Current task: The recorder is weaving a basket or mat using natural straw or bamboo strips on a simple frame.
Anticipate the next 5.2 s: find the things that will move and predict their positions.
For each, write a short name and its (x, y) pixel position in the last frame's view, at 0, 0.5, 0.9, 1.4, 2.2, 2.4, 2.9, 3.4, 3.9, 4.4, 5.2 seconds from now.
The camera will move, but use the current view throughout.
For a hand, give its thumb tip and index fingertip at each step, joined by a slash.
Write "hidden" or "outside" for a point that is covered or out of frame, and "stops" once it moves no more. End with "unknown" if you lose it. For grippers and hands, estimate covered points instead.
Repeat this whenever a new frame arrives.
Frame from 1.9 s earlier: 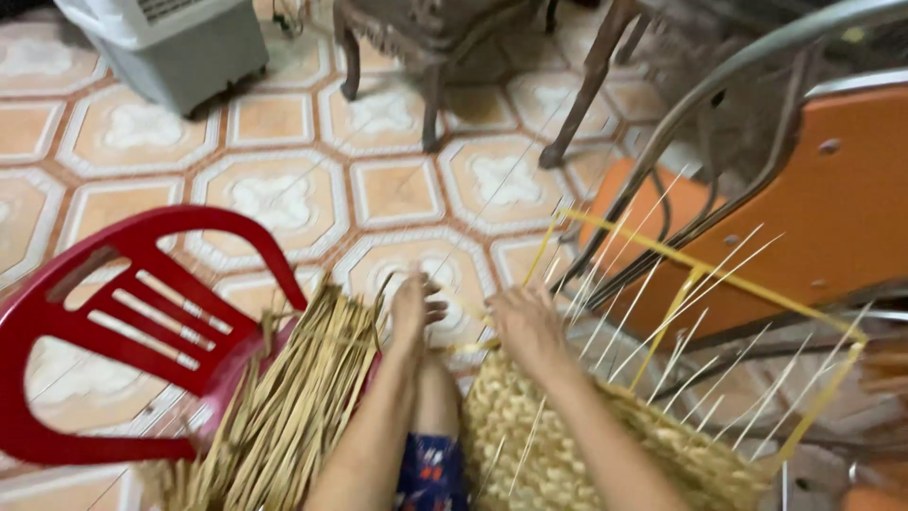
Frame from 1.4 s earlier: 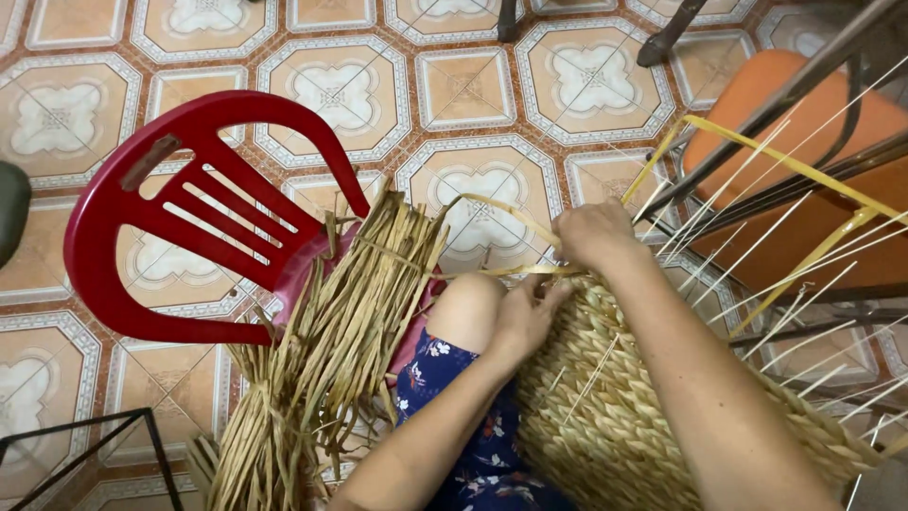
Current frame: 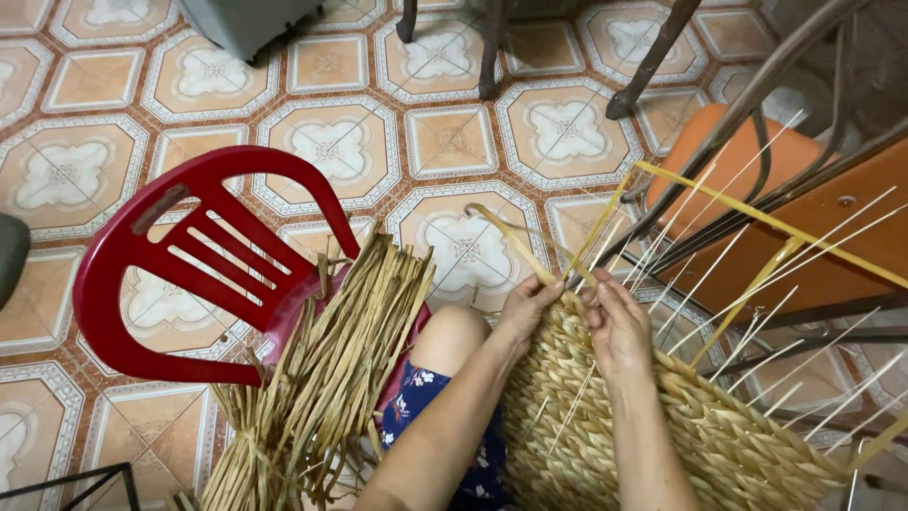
left hand: (561, 283)/(567, 285) (562, 285)/(559, 264) (570, 293)/(576, 283) (572, 274)/(571, 272) (589, 275)/(593, 279) (584, 275)/(588, 282) (583, 276)/(585, 282) (585, 274)/(590, 278) (581, 275)/(585, 277) (580, 268)/(583, 266) (598, 290)/(588, 284)
right hand: (601, 288)/(598, 272) (644, 353)/(638, 346) (562, 418)/(549, 403) (587, 290)/(586, 286) (632, 376)/(628, 342) (770, 494)/(760, 452) outside outside outside (878, 451)/(839, 418) (636, 311)/(633, 301)

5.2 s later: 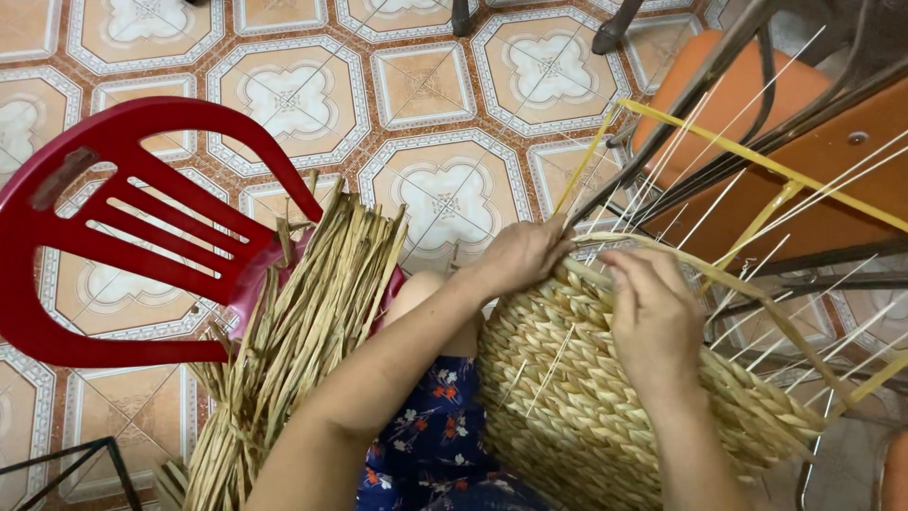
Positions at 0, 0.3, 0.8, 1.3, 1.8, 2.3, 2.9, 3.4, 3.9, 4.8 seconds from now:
left hand: (575, 247)/(565, 242) (560, 237)/(561, 239) (577, 254)/(571, 262) (577, 251)/(573, 233) (587, 257)/(573, 246) (581, 250)/(588, 251) (577, 239)/(582, 222) (598, 283)/(600, 280) (601, 268)/(597, 261) (608, 252)/(615, 252)
right hand: (612, 271)/(609, 259) (585, 249)/(583, 248) (619, 300)/(632, 284) (572, 328)/(585, 316) (615, 272)/(610, 264) (619, 284)/(614, 275) (655, 320)/(669, 324) (647, 322)/(651, 317) (614, 271)/(614, 261) (672, 333)/(688, 331)

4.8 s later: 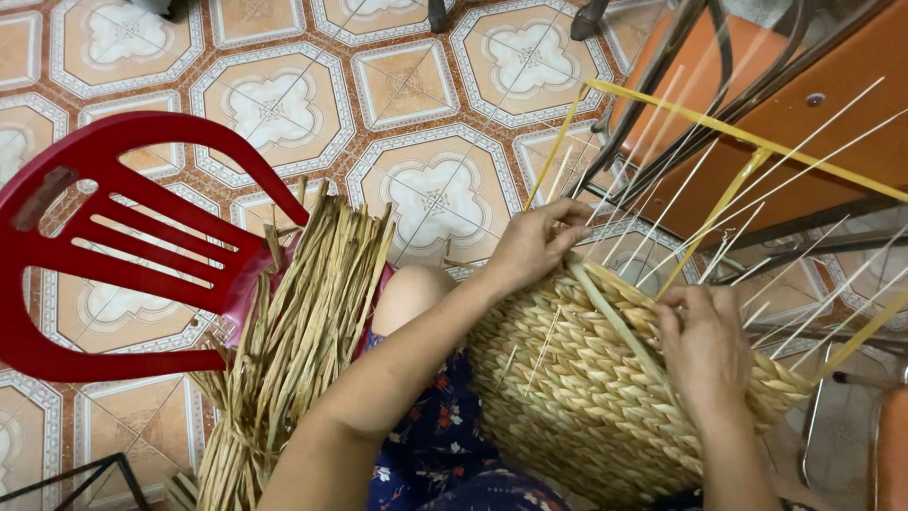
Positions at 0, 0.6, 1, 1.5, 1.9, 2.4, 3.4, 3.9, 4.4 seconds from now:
left hand: (586, 239)/(594, 238) (605, 273)/(594, 265) (596, 252)/(601, 244) (615, 260)/(614, 269) (610, 255)/(613, 234) (620, 272)/(606, 265) (631, 269)/(633, 275) (633, 297)/(649, 277) (636, 273)/(637, 273)
right hand: (655, 315)/(671, 312) (637, 291)/(636, 280) (614, 274)/(615, 268) (665, 316)/(684, 323) (621, 328)/(640, 321) (652, 295)/(650, 287) (673, 326)/(683, 326) (678, 333)/(660, 323) (654, 295)/(650, 288)

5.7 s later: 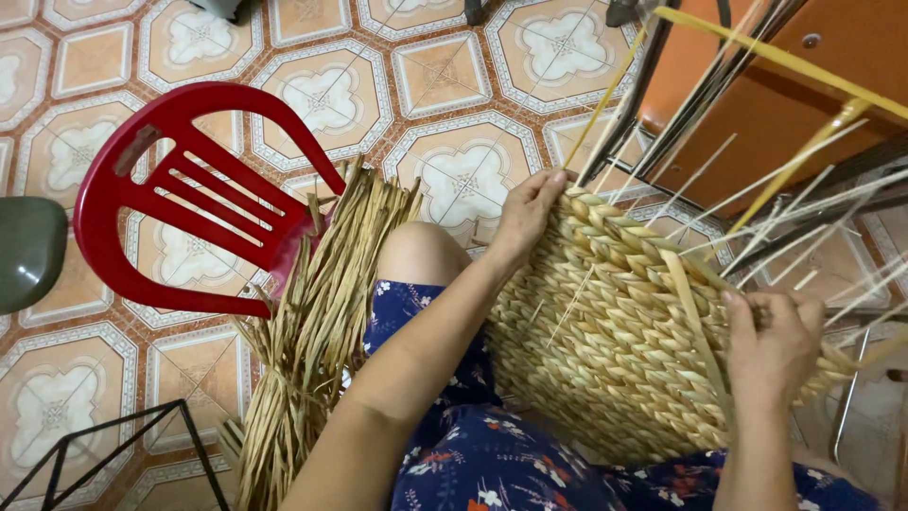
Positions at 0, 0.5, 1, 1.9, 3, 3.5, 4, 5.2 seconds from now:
woven straw basket on yellow frame: (645, 312) (655, 314) (599, 310) (627, 309) (604, 301) (647, 313) (641, 316) (638, 321)
long flat straw strip: hidden hidden hidden hidden (498, 229) (763, 359) hidden (712, 290)
left hand: (560, 173)/(575, 180) (557, 173)/(566, 180) (542, 209)/(532, 182) (353, 257)/(339, 266) (475, 242)/(485, 224) (609, 280)/(613, 267) (662, 252)/(659, 249) (666, 263)/(659, 256)
right hand: (726, 302)/(743, 320) (716, 302)/(733, 317) (717, 326)/(725, 327) (751, 327)/(761, 327) (684, 306)/(698, 273) outside unknown

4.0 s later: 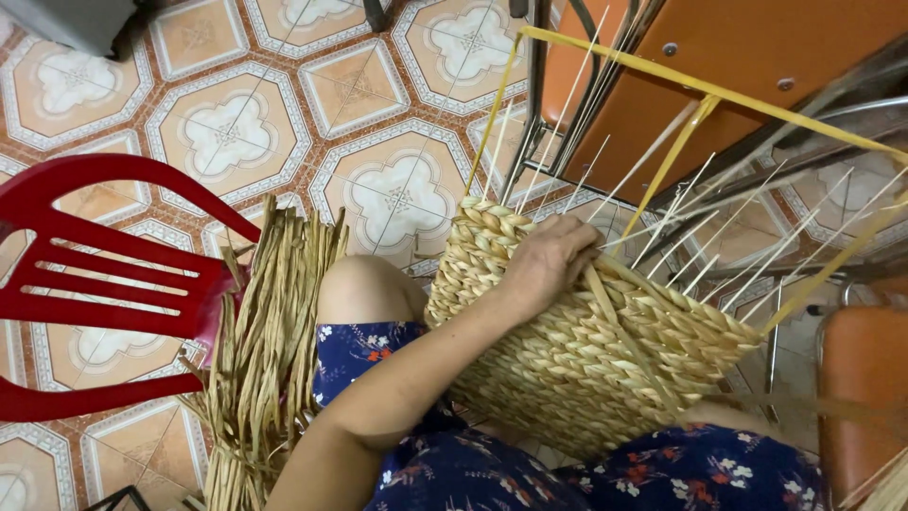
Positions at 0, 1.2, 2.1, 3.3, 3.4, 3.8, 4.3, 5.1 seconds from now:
long flat straw strip: hidden (650, 277) (644, 308) (752, 303) (744, 282) (750, 283) (686, 286) (667, 304)
left hand: (598, 246)/(595, 244) (603, 257)/(597, 250) (603, 251)/(596, 255) (616, 268)/(621, 257) (622, 264)/(620, 256) (629, 267)/(623, 266) (641, 274)/(653, 260) (648, 277)/(640, 262)

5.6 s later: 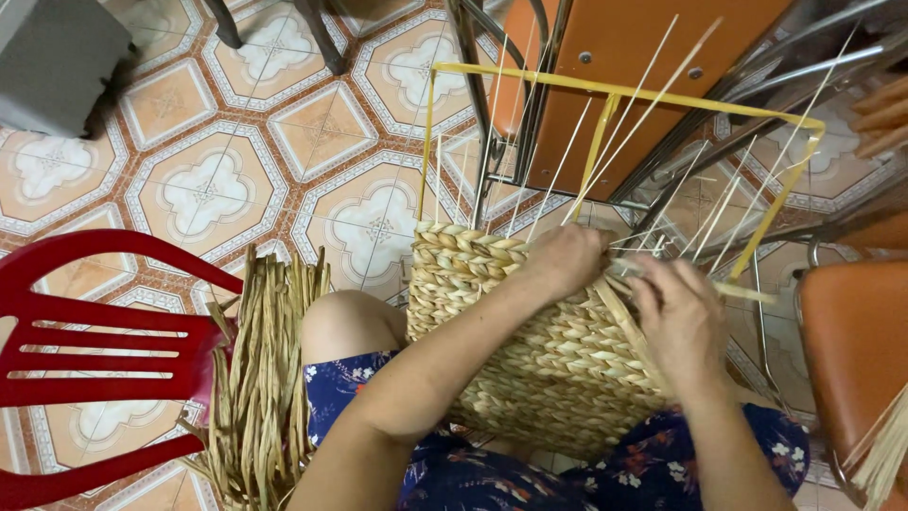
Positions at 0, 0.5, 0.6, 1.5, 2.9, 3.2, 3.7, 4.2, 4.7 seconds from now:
woven straw basket on yellow frame: (550, 312) (557, 303) (560, 302) (559, 311) (559, 316) (554, 319) (551, 323) (526, 323) (560, 305)
long flat straw strip: (631, 334) (643, 318) (628, 296) (709, 231) (670, 291) (655, 291) (647, 310) (626, 306) (673, 312)
left hand: (609, 263)/(604, 261) (596, 245)/(594, 244) (605, 254)/(596, 249) (618, 275)/(615, 265) (645, 274)/(651, 263) (639, 273)/(627, 266) (643, 273)/(648, 263) (615, 265)/(621, 253) (568, 297)/(583, 281)
right hand: (629, 288)/(636, 275) (676, 297)/(690, 297) (644, 317)/(660, 308) (654, 266)/(652, 262) (665, 296)/(670, 298) (677, 283)/(679, 275) (656, 295)/(665, 285) (642, 297)/(648, 291) outside

